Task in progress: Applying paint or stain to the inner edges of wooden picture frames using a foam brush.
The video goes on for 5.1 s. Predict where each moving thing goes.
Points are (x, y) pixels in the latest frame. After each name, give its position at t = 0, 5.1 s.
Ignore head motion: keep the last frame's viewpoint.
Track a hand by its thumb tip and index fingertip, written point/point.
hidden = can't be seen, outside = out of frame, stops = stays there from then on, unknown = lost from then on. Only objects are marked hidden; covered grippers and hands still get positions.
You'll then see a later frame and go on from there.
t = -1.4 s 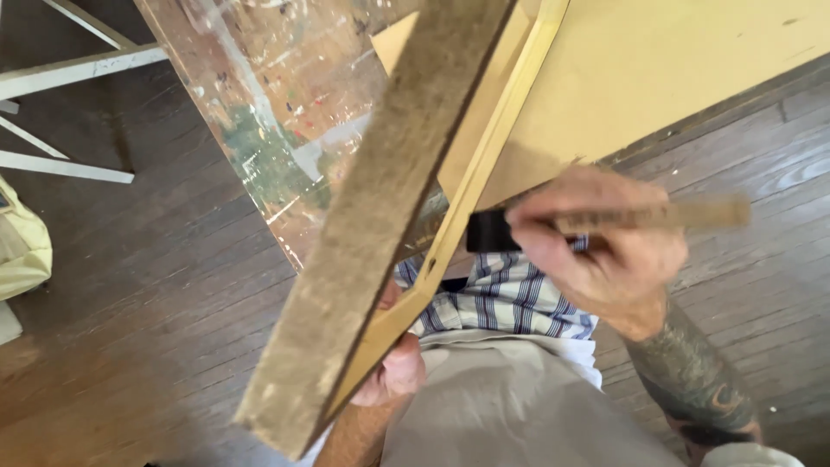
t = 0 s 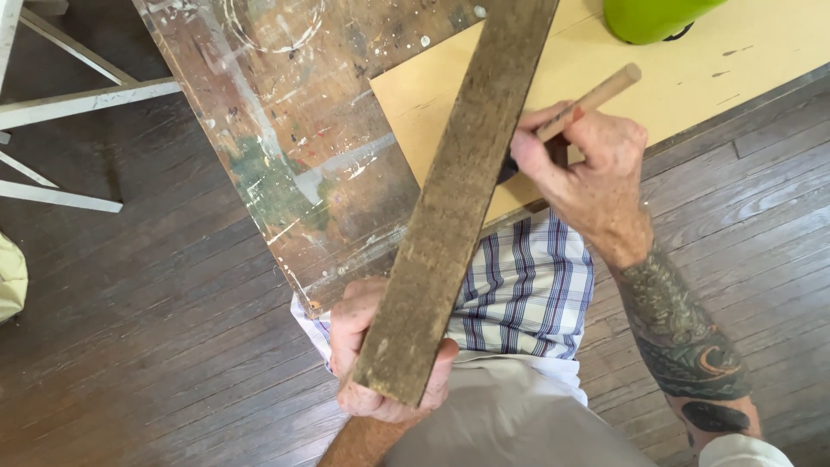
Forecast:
wooden picture frame: (467, 182) (445, 161)
left hand: (445, 346)/(374, 379) (482, 262)/(380, 192)

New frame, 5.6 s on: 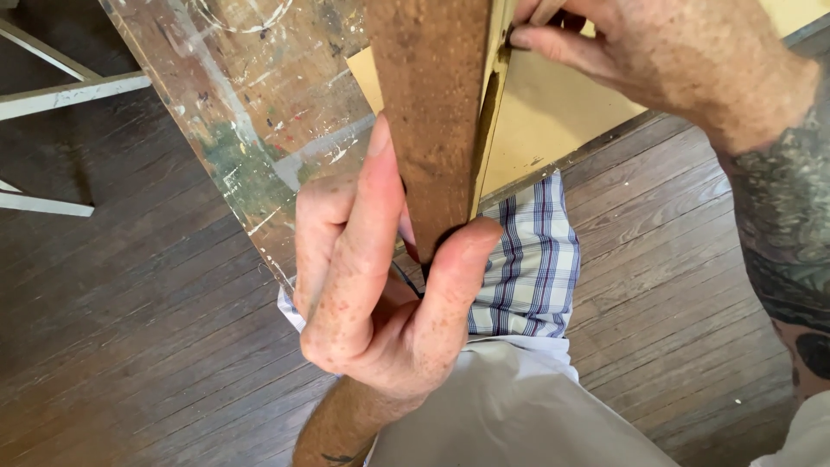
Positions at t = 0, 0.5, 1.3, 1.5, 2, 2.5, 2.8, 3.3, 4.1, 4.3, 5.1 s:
wooden picture frame: (432, 117) (420, 114) (438, 145) (436, 144) (435, 150) (435, 151) (439, 152) (312, 203) (327, 178) (323, 178) (337, 160)
black foam brush with wooden handle: hidden (534, 17) (697, 60) (604, 64) (540, 101) (539, 90) (537, 97) (624, 49) (588, 40) (572, 71) (611, 9)
left hand: (482, 226)/(372, 153) (477, 227)/(363, 158) (208, 176)/(129, 141) (207, 175)/(132, 138) (215, 178)/(137, 142) (221, 187)/(138, 156) (233, 199)/(145, 166) (408, 274)/(313, 244) (417, 274)/(315, 239) (416, 273)/(312, 238) (425, 261)/(317, 224)

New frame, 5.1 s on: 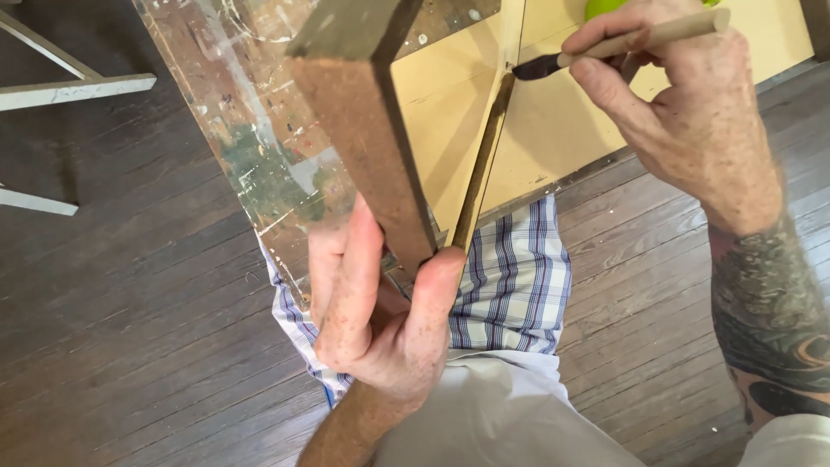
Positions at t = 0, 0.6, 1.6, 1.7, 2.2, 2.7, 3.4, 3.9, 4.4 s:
wooden picture frame: (376, 156) (381, 139) (268, 144) (459, 175) (444, 170) (304, 181) (378, 192) (386, 185) (389, 174)
black foam brush with wooden handle: (613, 45) (603, 64) (699, 100) (698, 101) (524, 135) (649, 86) (622, 99) (596, 120) (576, 128)
left hand: (448, 255)/(356, 212) (452, 251)/(359, 205) (362, 229)/(276, 187) (302, 205)/(222, 167) (258, 191)/(180, 156) (393, 257)/(313, 224) (453, 281)/(366, 243) (455, 278)/(369, 241) (454, 272)/(366, 231)
right hand: (572, 61)/(575, 47) (570, 73)/(557, 74) (696, 93)/(680, 81) (672, 92)/(669, 74) (502, 159)/(494, 140) (641, 83)/(646, 62) (578, 101)/(581, 90) (541, 140)/(548, 138) (538, 146)/(543, 131)

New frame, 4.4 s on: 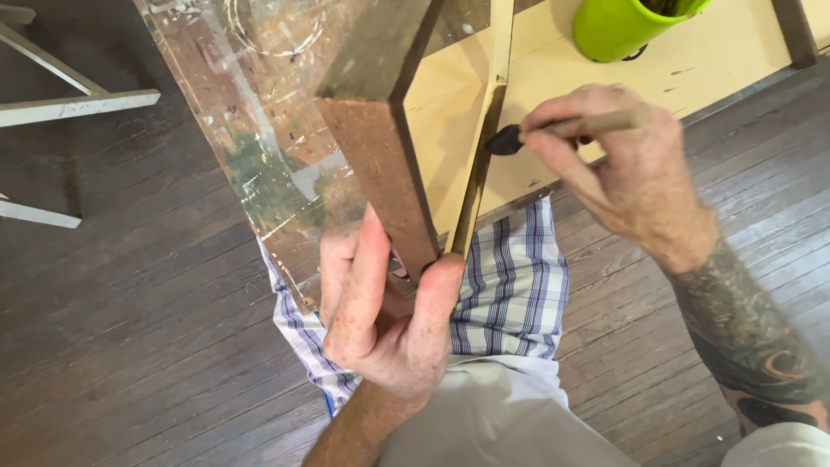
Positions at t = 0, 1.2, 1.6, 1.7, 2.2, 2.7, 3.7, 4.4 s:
wooden picture frame: (386, 169) (396, 159) (401, 159) (398, 160) (385, 179) (349, 151) (363, 229) (354, 216)
black foam brush with wooden handle: (564, 130) (602, 149) (550, 235) (564, 193) (553, 205) (618, 198) (448, 230) (447, 221)
left hand: (449, 261)/(366, 221) (450, 257)/(366, 211) (452, 257)/(371, 212) (451, 260)/(371, 214) (445, 266)/(366, 224) (412, 295)/(345, 273) (380, 348)/(336, 338) (380, 334)/(367, 312)
right hand: (528, 147)/(533, 133) (559, 143)/(555, 134) (515, 236)/(514, 218) (525, 206)/(524, 191) (509, 231)/(503, 214) (576, 212)/(577, 216) (428, 243)/(432, 242) (429, 234)/(428, 234)

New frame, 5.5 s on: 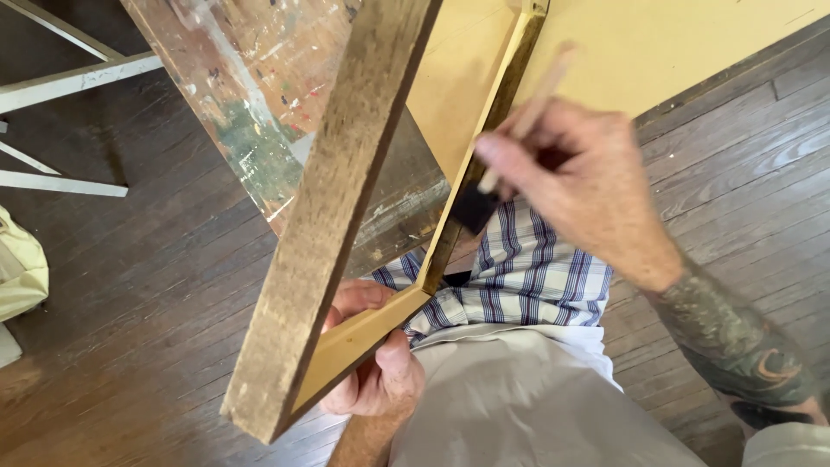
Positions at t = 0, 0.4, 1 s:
wooden picture frame: (335, 195) (234, 166) (253, 241)
black foam brush with wooden handle: (515, 140) (647, 183) (491, 296)
left hand: (393, 340)/(339, 323) (360, 305)/(291, 293) (268, 259)/(195, 227)
right hand: (487, 158)/(491, 157) (597, 172)/(618, 168) (446, 320)/(453, 307)

